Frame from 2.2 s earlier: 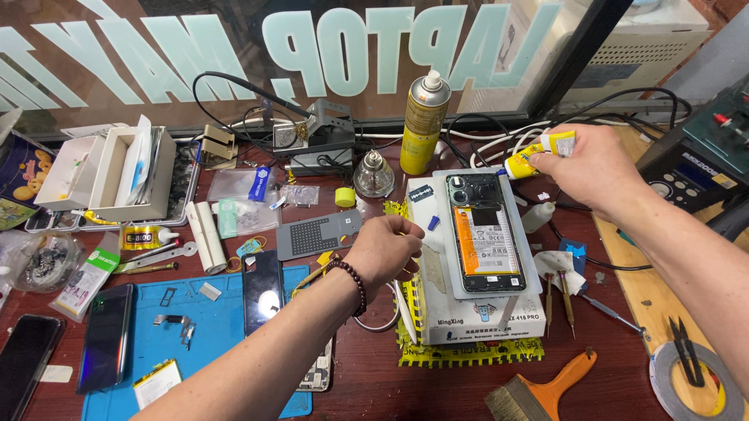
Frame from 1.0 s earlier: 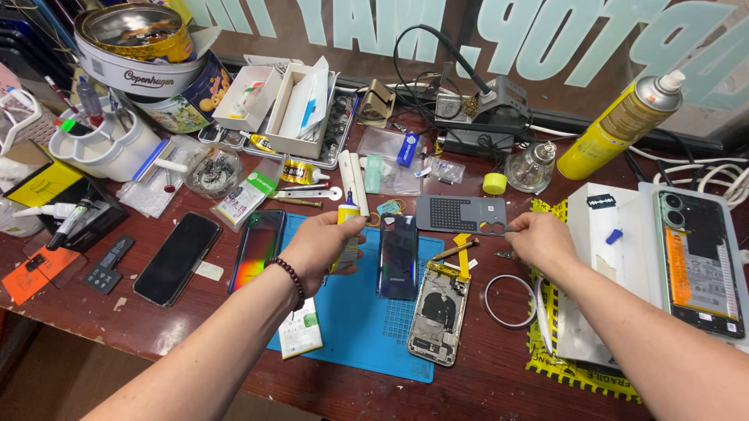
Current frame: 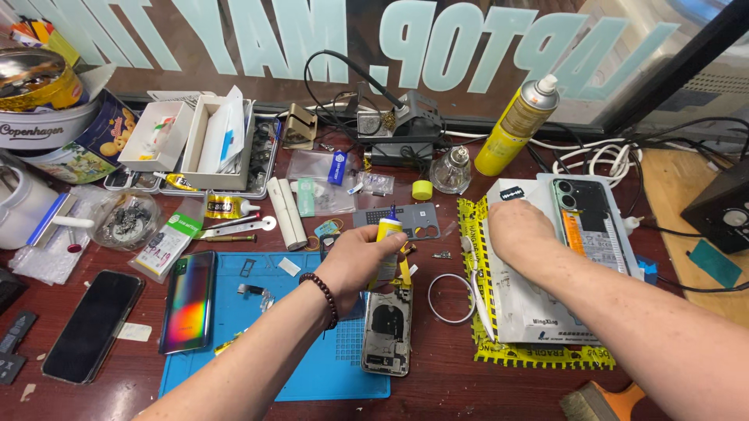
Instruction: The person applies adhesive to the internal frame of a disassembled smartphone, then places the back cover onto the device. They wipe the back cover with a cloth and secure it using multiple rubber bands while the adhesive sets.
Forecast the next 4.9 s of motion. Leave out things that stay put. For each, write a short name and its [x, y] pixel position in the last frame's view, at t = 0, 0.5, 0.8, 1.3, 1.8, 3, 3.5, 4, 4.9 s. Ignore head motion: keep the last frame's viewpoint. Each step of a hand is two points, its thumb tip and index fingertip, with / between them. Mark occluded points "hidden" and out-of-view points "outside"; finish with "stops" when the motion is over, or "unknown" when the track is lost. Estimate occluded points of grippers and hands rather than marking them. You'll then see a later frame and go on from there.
yellow glue tube: [386, 243] [420, 241] [480, 230] [550, 246] [560, 253] [545, 244] [494, 229] [416, 221] [316, 190]
small blue glue cap: hidden hidden [507, 156] [540, 160] [545, 164] [539, 176] [496, 200] [425, 206] hidden
left hand: [403, 239]/[407, 244] [435, 241]/[434, 248] [490, 223]/[488, 229] [556, 234]/[550, 241] [563, 238]/[556, 244] [552, 241]/[547, 244] [502, 237]/[487, 233] [419, 232]/[410, 224] [317, 175]/[303, 171]
right hand: [509, 224]/[505, 224] [485, 206]/[478, 206] [530, 161]/[513, 149] [589, 152]/[568, 147] [594, 159]/[572, 151] [577, 169]/[565, 157] [527, 195]/[523, 191] [432, 188]/[446, 216] [425, 242]/[424, 241]

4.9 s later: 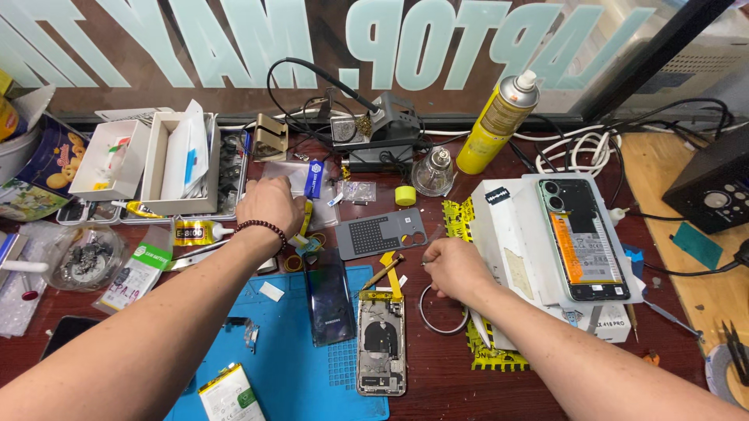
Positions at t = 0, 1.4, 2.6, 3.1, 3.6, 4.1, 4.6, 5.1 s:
pale green phone back cover: [382, 233] [408, 238] [651, 252] [615, 244] [611, 244] [611, 246] stops
left hand: [303, 200]/[286, 196] [378, 253]/[377, 247] [539, 199]/[537, 195] [545, 189]/[543, 189] [548, 192]/[541, 190] [546, 195]/[539, 189] [550, 199]/[545, 192] [550, 225]/[540, 221]
right hand: [425, 264]/[423, 262] [633, 251]/[616, 252] [630, 291]/[663, 251] [595, 291]/[623, 247] [592, 290]/[619, 248] [589, 291]/[616, 251] [590, 296]/[617, 258] [589, 295]/[614, 264]

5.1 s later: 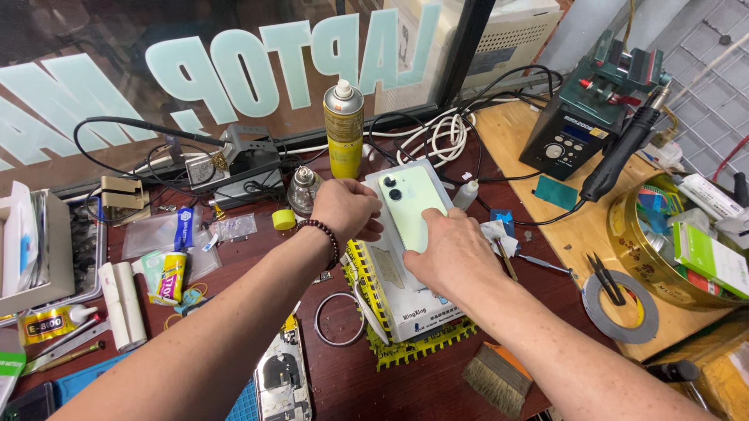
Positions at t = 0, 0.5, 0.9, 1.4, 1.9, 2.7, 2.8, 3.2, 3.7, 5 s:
pale green phone back cover: [415, 212] [423, 220] [422, 220] [426, 213] [431, 208] [401, 163] [399, 164] [393, 172] [401, 192] [306, 217]
smartphone body with orange battery: [415, 213] [423, 220] [420, 219] [423, 213] [426, 208] [397, 163] [396, 163] [391, 171] [396, 192] [311, 215]
small white cloth: [499, 236] [499, 236] [499, 236] [499, 236] [499, 236] [499, 236] [499, 236] [499, 236] [479, 231] [506, 221]
left hand: [379, 202]/[375, 200] [399, 216]/[394, 220] [416, 228]/[396, 229] [425, 216]/[408, 220] [431, 206]/[426, 202] [400, 174]/[402, 161] [397, 175]/[399, 163] [398, 165]/[405, 156] [407, 187]/[408, 174] [308, 215]/[321, 203]
right hand: [410, 256]/[431, 221] [441, 212]/[447, 191] [433, 214]/[444, 205] [437, 205]/[444, 204] [438, 190]/[441, 192] [427, 169]/[419, 173] [422, 175]/[414, 177] [426, 178]/[416, 178] [499, 226]/[493, 215] [516, 209]/[514, 207]

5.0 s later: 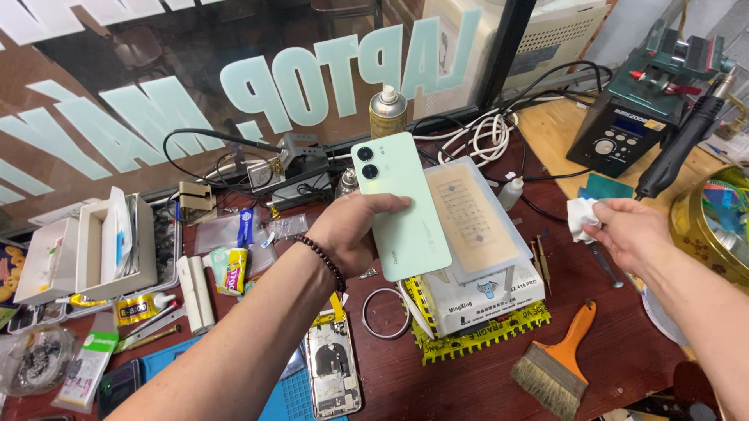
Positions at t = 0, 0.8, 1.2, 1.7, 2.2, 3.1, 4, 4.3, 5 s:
pale green phone back cover: [401, 206] [423, 194] [391, 183] [332, 183] [317, 190] [337, 219] [291, 159] [307, 180] [272, 161]
smartphone body with orange battery: [401, 206] [423, 194] [391, 183] [332, 183] [317, 190] [337, 219] [291, 159] [307, 180] [272, 161]
small white cloth: [582, 218] [570, 208] [491, 97] hidden hidden [280, 150] [295, 136] [311, 152] [329, 163]
left hand: [406, 203]/[413, 193] [429, 191]/[428, 181] [395, 177]/[394, 167] [333, 171]/[336, 165] [319, 186]/[323, 176] [340, 208]/[346, 197] [282, 151]/[289, 135] [289, 165]/[299, 150] [261, 148]/[262, 137]
right hand: [595, 203]/[593, 202] [577, 194]/[564, 198] [498, 95]/[491, 91] [373, 78]/[371, 72] [371, 84]/[371, 80] [303, 127]/[298, 122] [317, 127]/[319, 122] [315, 140]/[321, 144] [355, 156]/[356, 159]

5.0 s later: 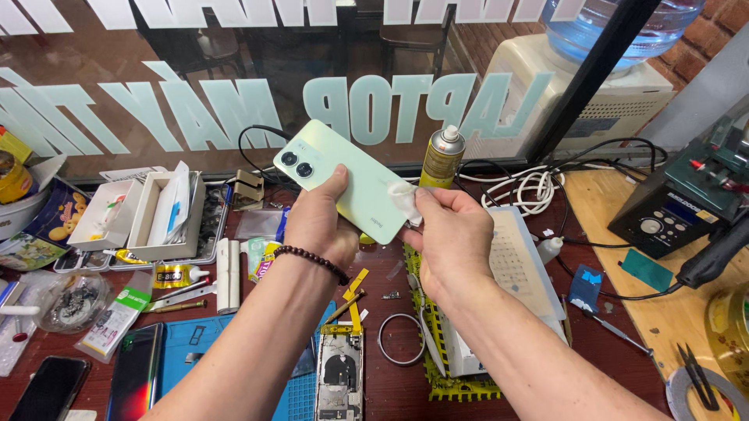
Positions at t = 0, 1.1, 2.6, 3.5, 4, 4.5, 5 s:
pale green phone back cover: [346, 181] [405, 257] [388, 225] [377, 233] [344, 204] [390, 256] [400, 243]
smartphone body with orange battery: [346, 181] [405, 257] [388, 225] [377, 233] [344, 204] [390, 256] [400, 243]
small white cloth: [404, 198] [392, 190] [398, 185] [379, 175] [386, 222] [407, 197] [425, 185]
left hand: [341, 169]/[342, 158] [411, 227]/[422, 225] [374, 200]/[387, 193] [359, 206]/[373, 198] [323, 182]/[334, 172] [373, 245]/[393, 238] [389, 244]/[409, 231]
right hand: [423, 193]/[422, 196] [406, 177]/[407, 173] [407, 173]/[405, 173] [383, 163]/[384, 162] [401, 217]/[399, 216] [418, 183]/[413, 179] [434, 178]/[431, 175]

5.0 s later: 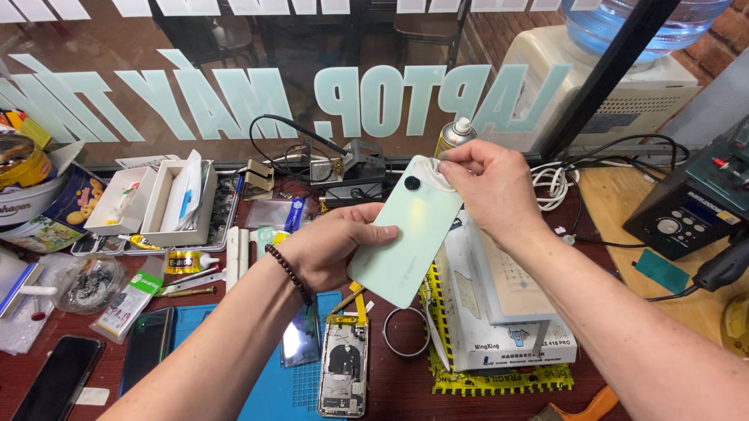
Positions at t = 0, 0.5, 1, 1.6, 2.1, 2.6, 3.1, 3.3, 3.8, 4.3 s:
pale green phone back cover: [407, 232] [389, 223] [382, 216] [378, 226] [387, 243] [393, 255] [398, 267] [396, 254] [413, 270] [381, 256]
smartphone body with orange battery: [407, 232] [389, 223] [382, 216] [378, 226] [387, 243] [393, 255] [398, 267] [396, 254] [413, 270] [381, 256]
small white cloth: [434, 174] [464, 139] [450, 130] [446, 133] [392, 173] [415, 170] [384, 198] [404, 174] [422, 186] [379, 173]
left hand: [396, 232]/[416, 220] [385, 211]/[400, 203] [379, 206]/[393, 196] [375, 216]/[387, 204] [390, 234]/[402, 220] [398, 243]/[409, 233] [409, 248]/[417, 238] [399, 243]/[410, 232] [419, 257]/[431, 246] [386, 247]/[400, 232]
right hand: [443, 168]/[441, 164] [469, 125]/[473, 117] [454, 118]/[456, 115] [450, 119]/[452, 115] [392, 168]/[390, 165] [419, 169]/[419, 165] [392, 193]/[392, 187] [410, 174]/[407, 171] [424, 185]/[422, 185] [386, 172]/[388, 169]

